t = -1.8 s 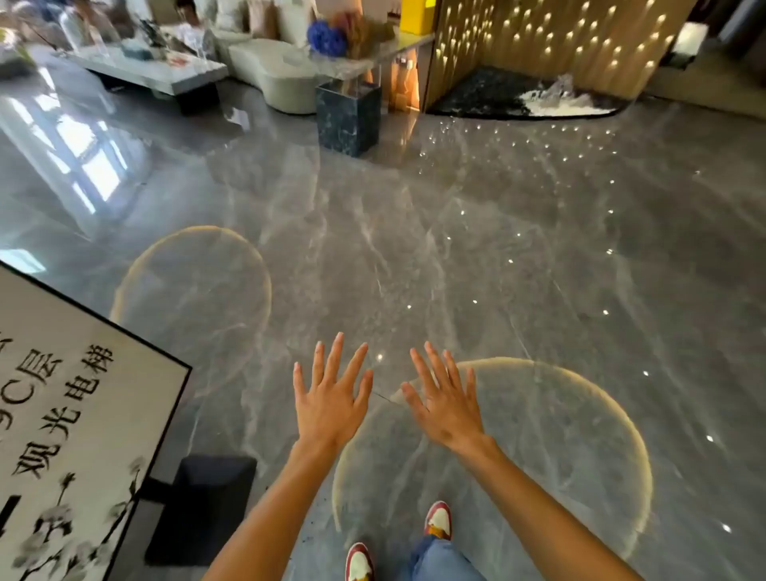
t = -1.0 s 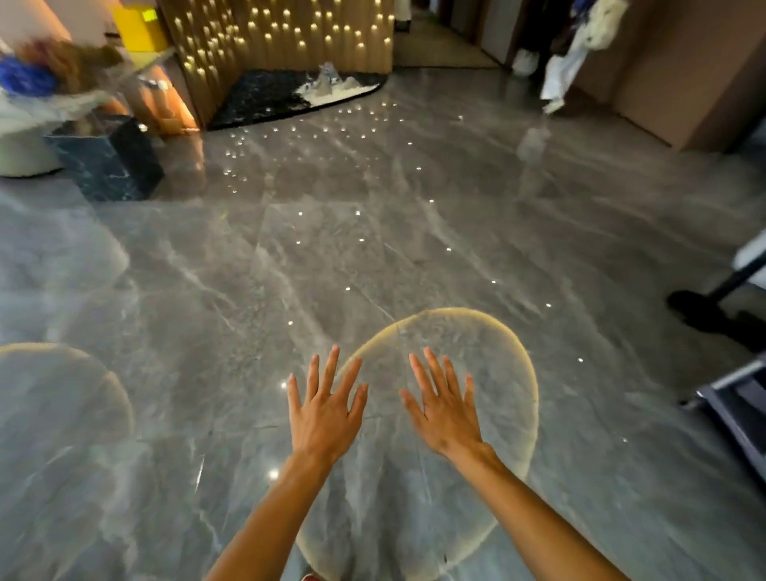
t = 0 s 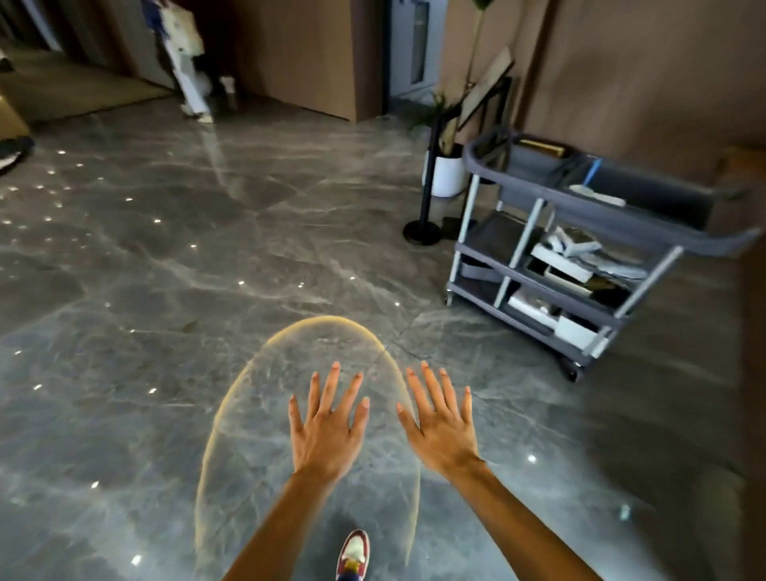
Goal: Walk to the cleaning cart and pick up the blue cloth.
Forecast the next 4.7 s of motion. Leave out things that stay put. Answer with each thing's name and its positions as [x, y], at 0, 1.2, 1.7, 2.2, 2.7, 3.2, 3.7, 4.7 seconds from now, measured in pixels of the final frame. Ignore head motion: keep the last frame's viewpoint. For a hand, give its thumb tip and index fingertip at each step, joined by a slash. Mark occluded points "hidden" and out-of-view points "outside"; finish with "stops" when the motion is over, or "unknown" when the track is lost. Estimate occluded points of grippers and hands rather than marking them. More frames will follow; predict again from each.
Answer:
left hand: [363, 403]/[357, 370] [466, 294]/[472, 279] [545, 259]/[546, 250] [579, 236]/[578, 229] [598, 206]/[601, 199] [617, 190]/[621, 182] [645, 184]/[645, 176] [651, 195]/[650, 195]
right hand: [402, 405]/[413, 367] [492, 316]/[517, 299] [573, 275]/[595, 267] [611, 250]/[632, 243] [627, 211]/[646, 205] [641, 197]/[660, 192] [669, 184]/[683, 181] [673, 196]/[686, 193]

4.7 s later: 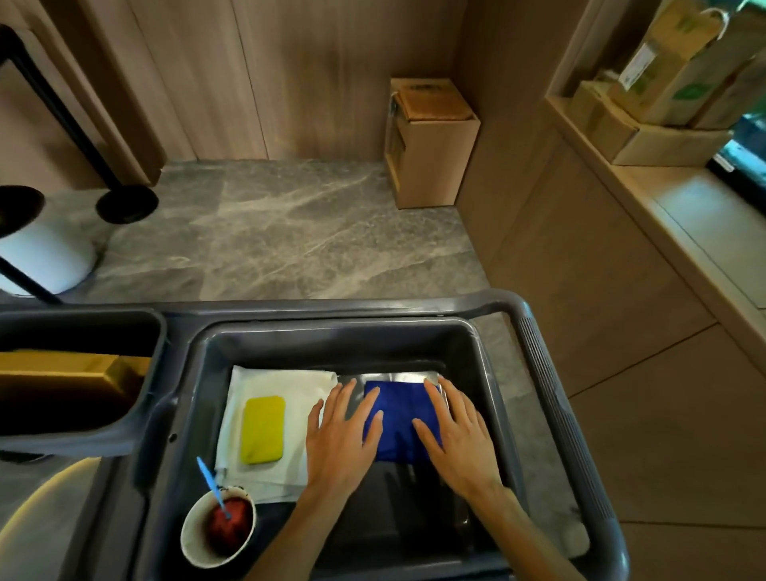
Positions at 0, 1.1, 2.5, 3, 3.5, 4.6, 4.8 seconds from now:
blue cloth: [401, 419] [400, 419] [398, 406] [403, 381] [422, 310] [383, 216] [328, 245]
left hand: [377, 417]/[371, 394] [381, 421]/[374, 397] [368, 405]/[364, 399] [364, 375]/[362, 366] [372, 305]/[371, 295] [303, 206]/[299, 197] [237, 243]/[233, 238]
right hand: [418, 419]/[432, 379] [411, 430]/[412, 406] [434, 418]/[425, 406] [440, 379]/[437, 368] [470, 301]/[467, 293] [451, 181]/[444, 171] [391, 201]/[383, 191]

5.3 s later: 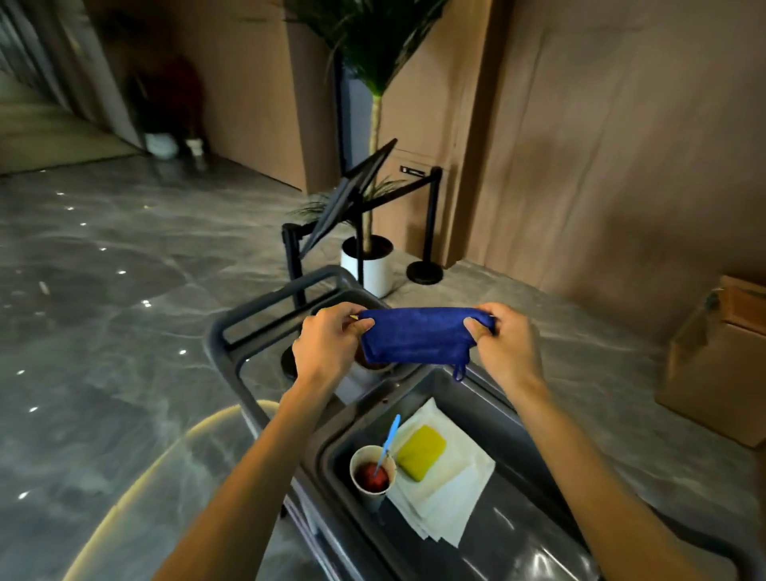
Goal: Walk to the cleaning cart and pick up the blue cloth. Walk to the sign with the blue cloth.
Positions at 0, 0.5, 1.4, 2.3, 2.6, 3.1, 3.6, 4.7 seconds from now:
blue cloth: [419, 334] [238, 374] outside hidden hidden hidden hidden hidden
left hand: [366, 318]/[369, 312] [167, 369]/[174, 362] outside unknown
right hand: [469, 321]/[466, 313] [294, 344]/[289, 335] outside unknown

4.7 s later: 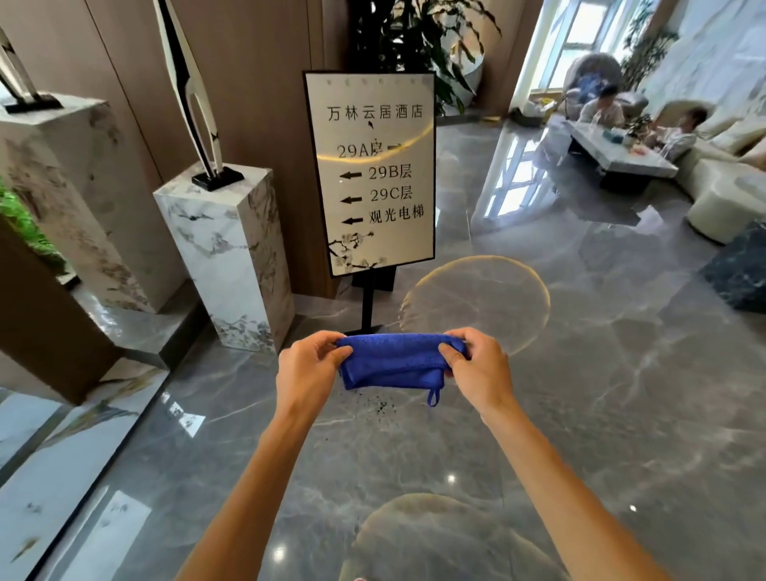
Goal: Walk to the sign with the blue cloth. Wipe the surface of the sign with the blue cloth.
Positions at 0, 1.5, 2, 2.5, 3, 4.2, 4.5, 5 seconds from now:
blue cloth: [396, 359] [405, 202] [385, 177] [387, 173] [401, 170] [450, 113] [428, 105] [417, 110]
left hand: [346, 349]/[351, 341] [374, 199]/[377, 195] [360, 175]/[361, 173] [366, 167]/[365, 165] [391, 155]/[389, 152] [322, 136]/[322, 126] [316, 131]/[315, 117] [325, 130]/[317, 114]
right hand: [444, 346]/[439, 341] [428, 196]/[427, 186] [407, 173]/[405, 164] [405, 164]/[405, 163] [413, 163]/[396, 176] [454, 98]/[443, 114] [422, 99]/[418, 117] [404, 119]/[413, 103]

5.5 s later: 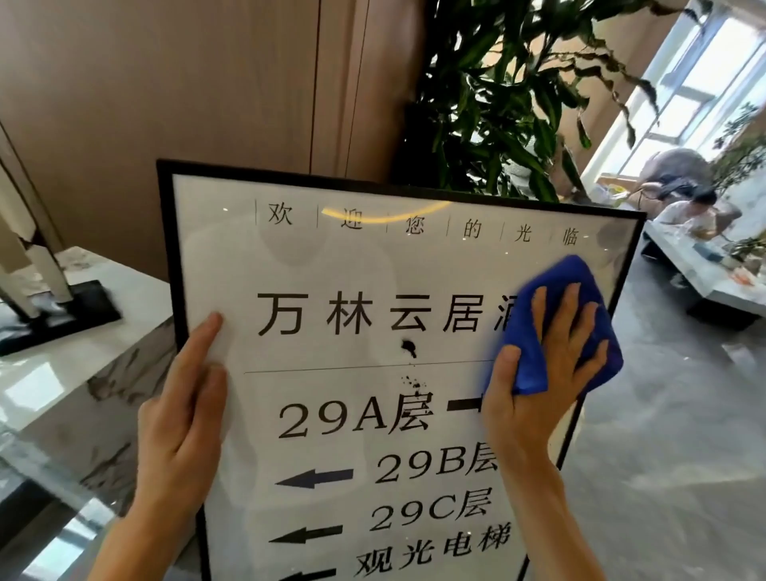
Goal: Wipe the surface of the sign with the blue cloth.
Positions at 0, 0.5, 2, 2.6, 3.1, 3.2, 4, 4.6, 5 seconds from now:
blue cloth: [558, 327] [417, 349] [360, 458] [553, 360] [359, 404] [336, 431] [560, 410] [486, 412] [329, 506]
left hand: [213, 370]/[211, 319] [216, 372]/[215, 315] [221, 375]/[220, 323] [218, 368]/[218, 319] [219, 377]/[216, 335] [217, 380]/[216, 336] [222, 426]/[213, 385] [215, 487]/[207, 452] [217, 484]/[211, 447]
right hand: [519, 335]/[552, 286] [358, 381]/[372, 320] [323, 503]/[306, 451] [538, 367]/[566, 317] [287, 444]/[307, 382] [261, 476]/[268, 413] [535, 421]/[561, 376] [460, 418]/[502, 373] [278, 556]/[269, 512]

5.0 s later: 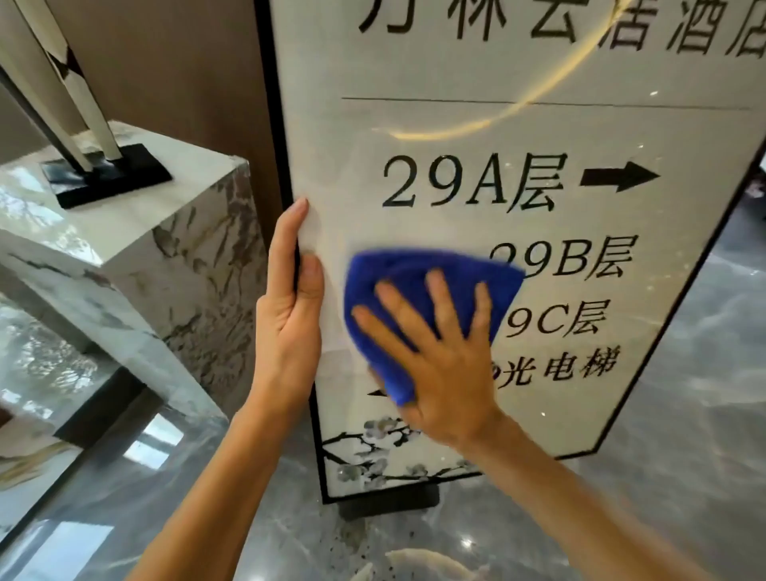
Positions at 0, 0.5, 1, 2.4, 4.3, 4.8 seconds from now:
blue cloth: [423, 309] [628, 279] [592, 277] [554, 369] [344, 479] hidden
left hand: [310, 256]/[303, 201] [310, 257]/[297, 205] [307, 259]/[293, 209] [332, 329]/[327, 291] [314, 343]/[303, 307] unknown
right hand: [369, 364]/[362, 304] [598, 295]/[628, 241] [549, 290]/[610, 249] [507, 379]/[550, 341] [314, 507]/[325, 457] unknown

